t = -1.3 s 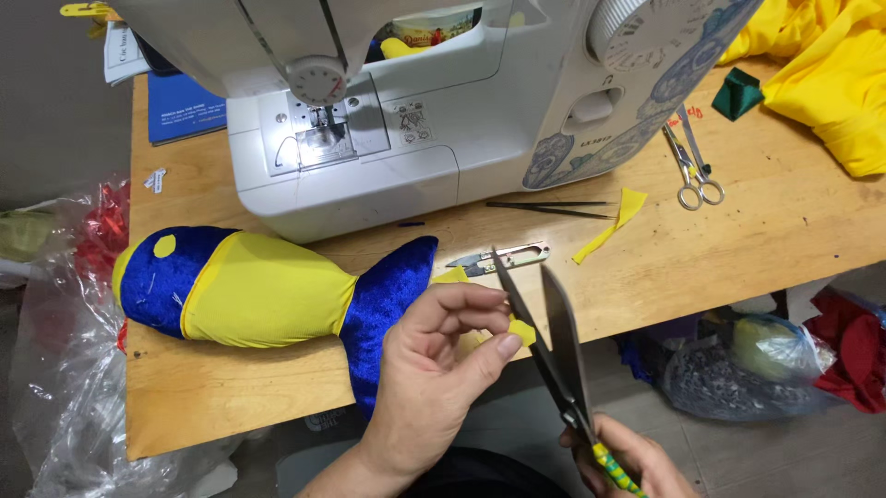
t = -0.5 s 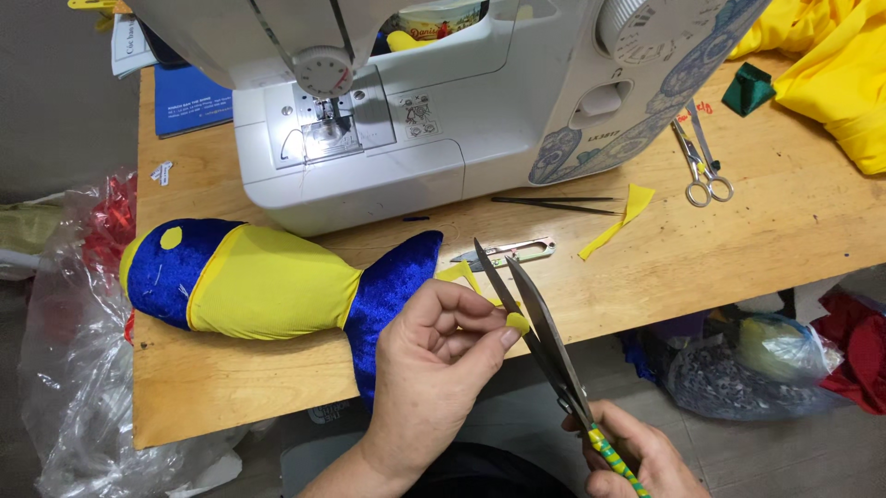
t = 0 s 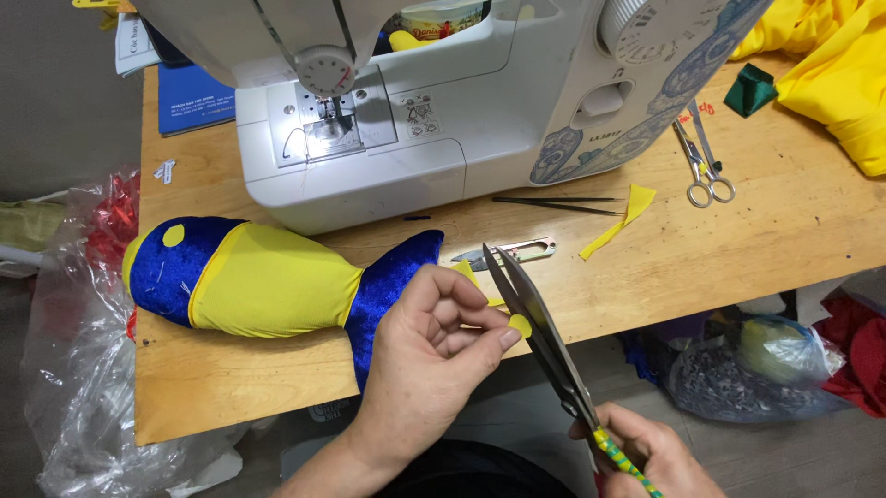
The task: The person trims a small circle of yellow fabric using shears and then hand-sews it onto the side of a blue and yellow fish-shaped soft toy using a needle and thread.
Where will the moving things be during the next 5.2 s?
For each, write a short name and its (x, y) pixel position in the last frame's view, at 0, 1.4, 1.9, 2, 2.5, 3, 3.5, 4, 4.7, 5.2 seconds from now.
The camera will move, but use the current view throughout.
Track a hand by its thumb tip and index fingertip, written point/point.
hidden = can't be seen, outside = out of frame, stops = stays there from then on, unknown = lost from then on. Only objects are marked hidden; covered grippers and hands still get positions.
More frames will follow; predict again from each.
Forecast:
large shears with green and yellow handles: (572, 390) (597, 417) (602, 417) (606, 416) (614, 408) (623, 386) (703, 292) (719, 290) (711, 276) (708, 279)
small yellow fabric circle: (519, 326) (466, 358) (464, 372) (462, 374) (462, 376) (465, 342) (569, 383) (572, 391) (563, 375) (576, 370)
left hand: (512, 335)/(479, 311) (460, 363)/(428, 309) (456, 379)/(427, 314) (454, 380)/(430, 312) (454, 382)/(436, 315) (463, 356)/(464, 302) (558, 389)/(553, 347) (564, 399)/(559, 368) (559, 372)/(555, 367) (565, 369)/(564, 360)
right hand: (606, 482)/(573, 441) (641, 491)/(620, 449) (643, 487)/(628, 450) (664, 476)/(638, 444) (669, 469)/(660, 448) (662, 450)/(637, 428) (608, 418)/(612, 357) (591, 405)/(618, 351) (594, 391)/(616, 344) (588, 388)/(610, 338)

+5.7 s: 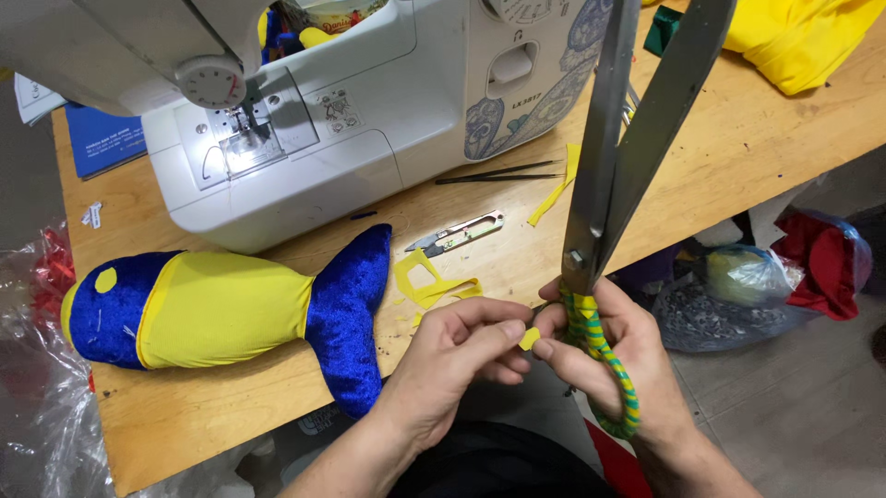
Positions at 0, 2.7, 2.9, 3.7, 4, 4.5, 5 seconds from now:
large shears with green and yellow handles: (595, 221) hidden (557, 376) (559, 382) (560, 385) (572, 373) (579, 359)
small yellow fabric circle: (529, 338) (421, 329) (419, 329) (405, 357) (400, 365) stops
left hand: (521, 328)/(532, 318) (414, 331)/(374, 313) (411, 331)/(371, 313) (400, 362)/(362, 325) (395, 370)/(355, 323) (387, 367)/(359, 313) (390, 365)/(368, 313)

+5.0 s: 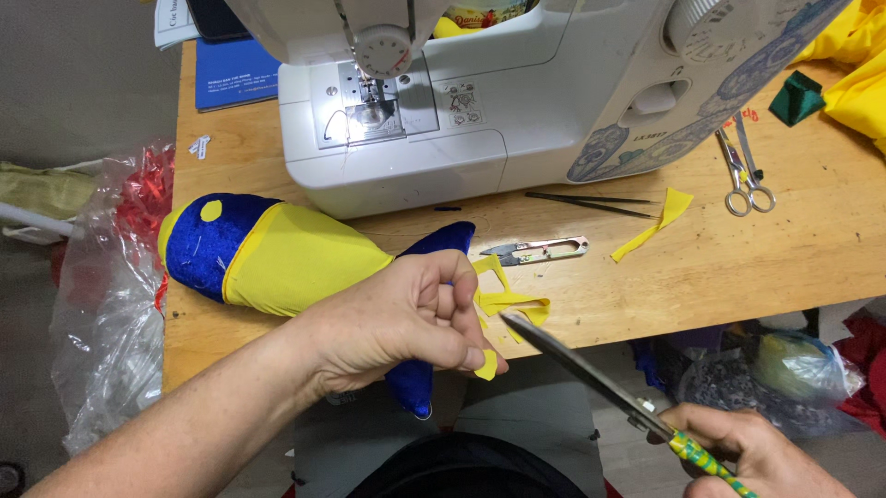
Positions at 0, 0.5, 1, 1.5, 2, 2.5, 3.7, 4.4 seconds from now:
large shears with green and yellow handles: (631, 408) (687, 340) (761, 303) (744, 288) (691, 372) (610, 389) (597, 386) (610, 394)
small yellow fabric circle: (486, 364) (561, 372) (607, 397) (615, 390) (595, 326) (589, 306) (574, 308) (569, 321)
left hand: (480, 366)/(466, 309) (555, 378)/(559, 317) (601, 402)/(594, 365) (615, 395)/(617, 397) (593, 329)/(593, 327) (583, 313)/(581, 316) (571, 313)/(568, 322) (570, 323)/(562, 327)
right hand: (674, 476)/(661, 453) (641, 452)/(636, 397) (620, 413)/(646, 355) (623, 400)/(658, 351) (715, 490)/(642, 405) (620, 484)/(597, 432) (614, 473)/(598, 434) (630, 482)/(610, 444)

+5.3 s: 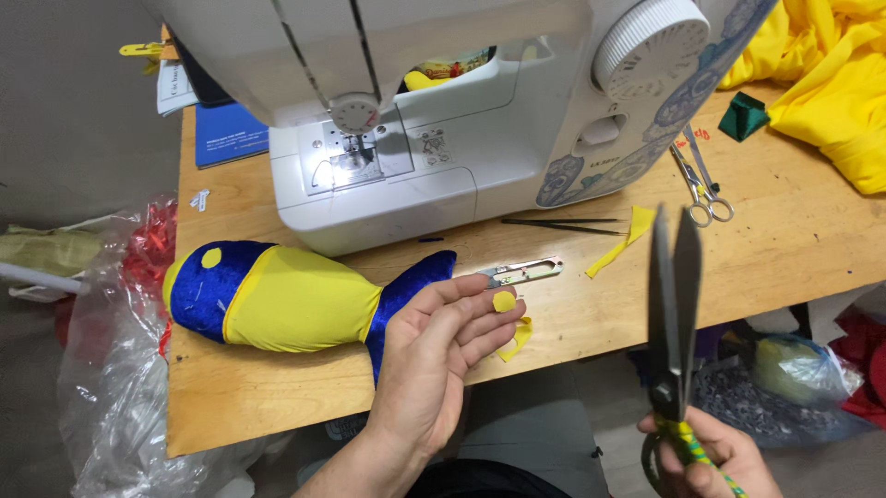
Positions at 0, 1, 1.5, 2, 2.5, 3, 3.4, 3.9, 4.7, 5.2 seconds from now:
large shears with green and yellow handles: (670, 376) hidden hidden hidden hidden hidden (695, 171) stops
small yellow fabric circle: (504, 300) (215, 276) (207, 256) (155, 249) (242, 211) stops
sewing needle with white thread: hidden hidden hidden hidden hidden hidden hidden hidden (499, 240) (713, 200)
left hand: (478, 299)/(487, 286) (161, 276)/(148, 241) (133, 247)/(128, 209) (92, 240)/(92, 207) (200, 202)/(208, 162) (151, 193)/(164, 180) (114, 293)/(111, 275) (279, 341)/(280, 330) (445, 301)/(435, 225) (443, 301)/(442, 303)

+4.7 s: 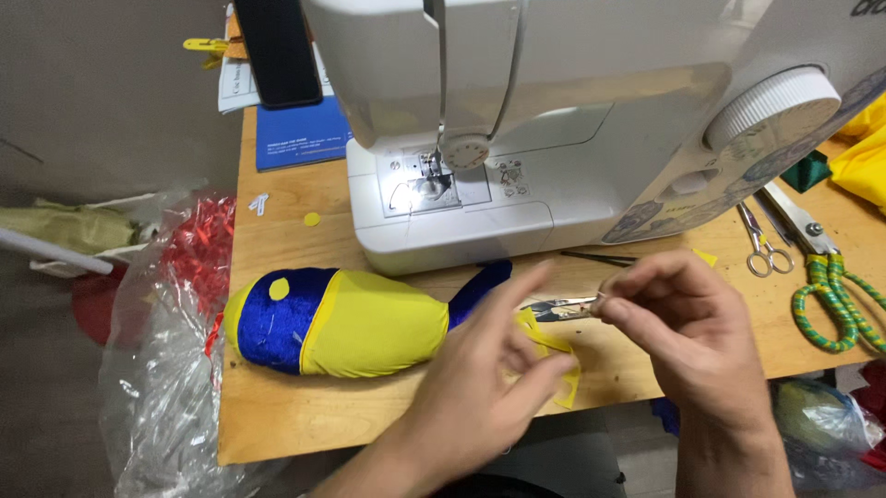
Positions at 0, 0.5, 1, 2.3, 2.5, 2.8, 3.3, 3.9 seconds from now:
blue and yellow fish soft toy: (374, 324) (374, 324) (374, 324) (374, 324) (374, 324) (373, 327) (400, 342) (452, 360)
small yellow fabric circle: (278, 289) (278, 289) (278, 289) (278, 289) (278, 289) (278, 289) (278, 289) (348, 385)
sewing needle with white thread: (598, 296) (840, 287) (821, 281) hidden hidden (336, 433) (383, 436) hidden
left hand: (557, 360)/(548, 281) (538, 352)/(536, 354) (456, 349)/(462, 352) (423, 483)/(439, 483) (320, 477)/(317, 421) (224, 276)/(249, 274) (275, 308)/(287, 326) (336, 374)/(319, 359)
right hand: (612, 309)/(632, 286) (867, 278)/outside (836, 274)/(860, 260) (411, 468)/(435, 469) (386, 435)/(384, 438) (371, 406)/(354, 401) (407, 416)/(389, 411) outside

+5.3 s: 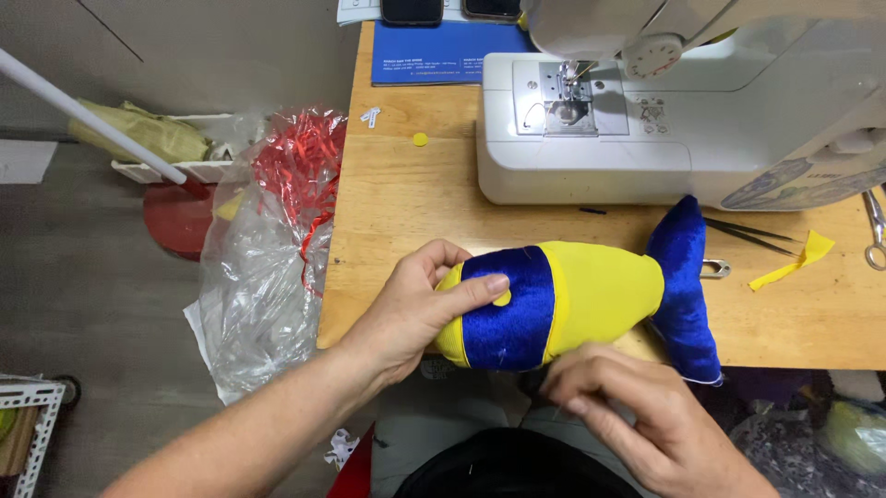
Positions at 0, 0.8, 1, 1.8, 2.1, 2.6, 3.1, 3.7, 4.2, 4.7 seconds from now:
blue and yellow fish soft toy: (584, 297) (590, 292) (593, 290) (606, 283) (607, 283) (607, 283) (607, 284) (610, 296) (615, 301) (621, 301)
small yellow fabric circle: (501, 296) (512, 302) (514, 304) (523, 307) (517, 301) (519, 308) (515, 314) (541, 317) (558, 314) (567, 317)
sewing needle with white thread: hidden (526, 389) (529, 388) (540, 394) (546, 392) (528, 390) (529, 394) (574, 349) (577, 333) (581, 337)
left hand: (503, 284)/(475, 275) (509, 307)/(507, 274) (495, 292)/(515, 275) (513, 299)/(503, 301) (504, 293)/(495, 303) (494, 292)/(483, 256) (515, 304)/(502, 277) (531, 318)/(523, 282) (545, 324)/(532, 283) (554, 329)/(541, 285)
right hand: (580, 394)/(561, 391) (555, 373)/(539, 372) (557, 374)/(540, 374) (560, 381)/(546, 373) (567, 377)/(551, 372) (562, 369)/(541, 365) (559, 374)/(541, 369) (601, 357)/(585, 342) (621, 343)/(594, 323) (620, 343)/(596, 328)

